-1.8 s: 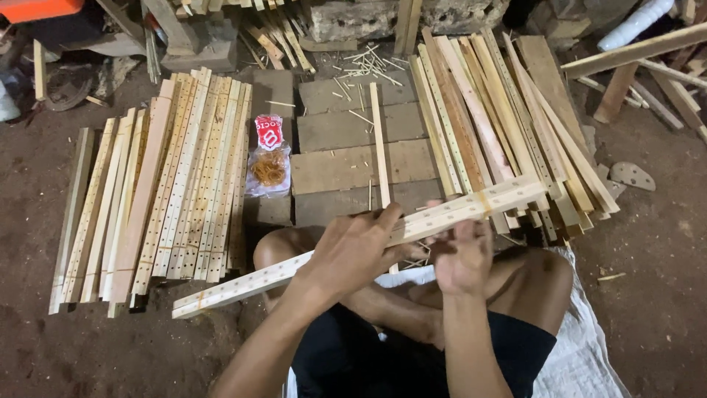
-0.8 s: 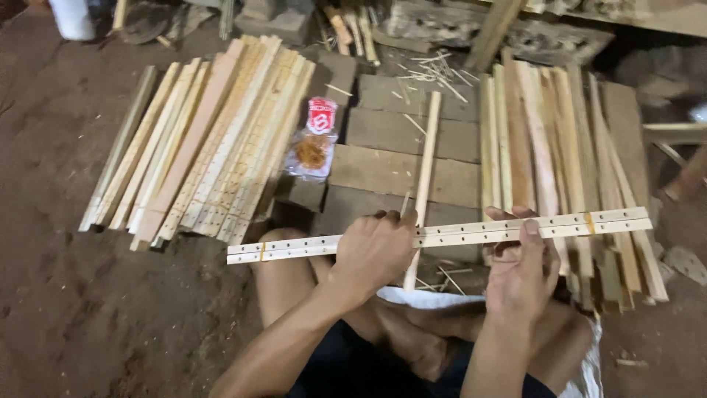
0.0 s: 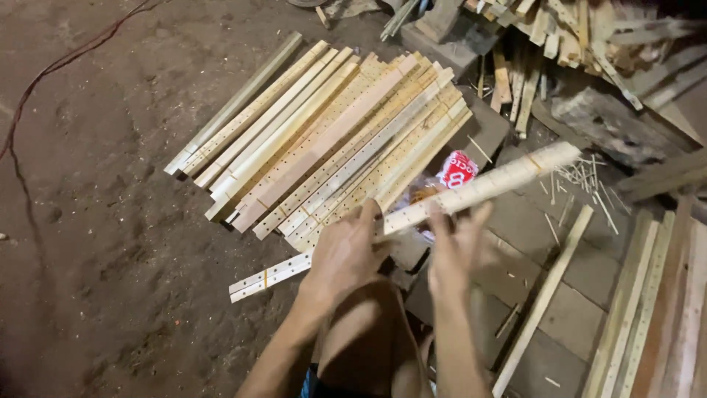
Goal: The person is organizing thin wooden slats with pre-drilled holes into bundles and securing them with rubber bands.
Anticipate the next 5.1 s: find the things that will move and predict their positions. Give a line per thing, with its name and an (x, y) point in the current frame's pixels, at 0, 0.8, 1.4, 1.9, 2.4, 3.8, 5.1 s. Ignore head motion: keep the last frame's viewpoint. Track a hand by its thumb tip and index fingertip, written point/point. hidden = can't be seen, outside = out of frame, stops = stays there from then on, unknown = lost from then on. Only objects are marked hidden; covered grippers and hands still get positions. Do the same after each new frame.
rubber-banded pair of drilled slats: (409, 217) (337, 157) (347, 196) stops
pair of pinkish and yellow drilled slats: (698, 347) (698, 347) (698, 347) (698, 347) (698, 347) (637, 356) (668, 386)
left hand: (386, 249)/(373, 223) (343, 166)/(340, 148) (435, 262)/(440, 236) outside outside outside outside
right hand: (437, 216)/(490, 216) (352, 162)/(361, 142) (508, 296)/(510, 278) outside outside outside outside

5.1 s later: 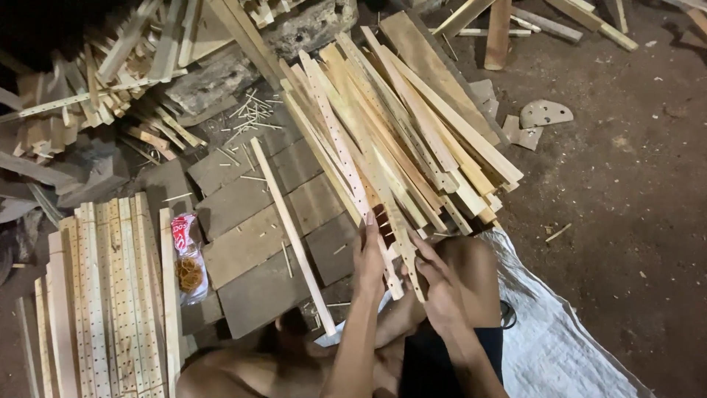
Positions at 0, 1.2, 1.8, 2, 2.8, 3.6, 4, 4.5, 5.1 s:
pair of pinkish and yellow drilled slats: (359, 177) (407, 188) (378, 208) (376, 225) (366, 253) (359, 248) (359, 250) (312, 287) (267, 313)
left hand: (371, 221)/(371, 216) (353, 368)/(355, 335) outside/(332, 385) outside/(325, 391) outside outside outside outside/(217, 388) (213, 396)/(209, 379)
right hand: (417, 267)/(407, 234) (375, 204)/(403, 141) (293, 243)/(331, 156) (276, 249)/(326, 143) (267, 245)/(269, 192) (245, 225)/(244, 195) (244, 214)/(246, 190) (182, 313)/(194, 275) (156, 302)/(154, 285)

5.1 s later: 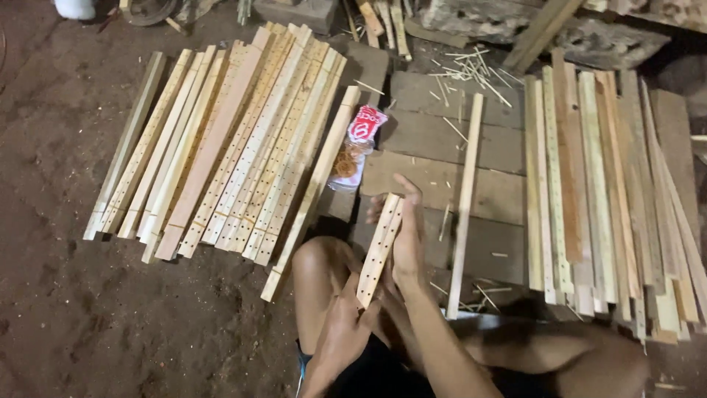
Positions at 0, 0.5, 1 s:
pair of pinkish and yellow drilled slats: (379, 252) (348, 234) (366, 222)
left hand: (374, 307)/(371, 289) (349, 276)/(348, 263) (358, 275)/(358, 255)
right hand: (411, 198)/(395, 176) (361, 159)/(349, 148) (384, 188)/(395, 180)

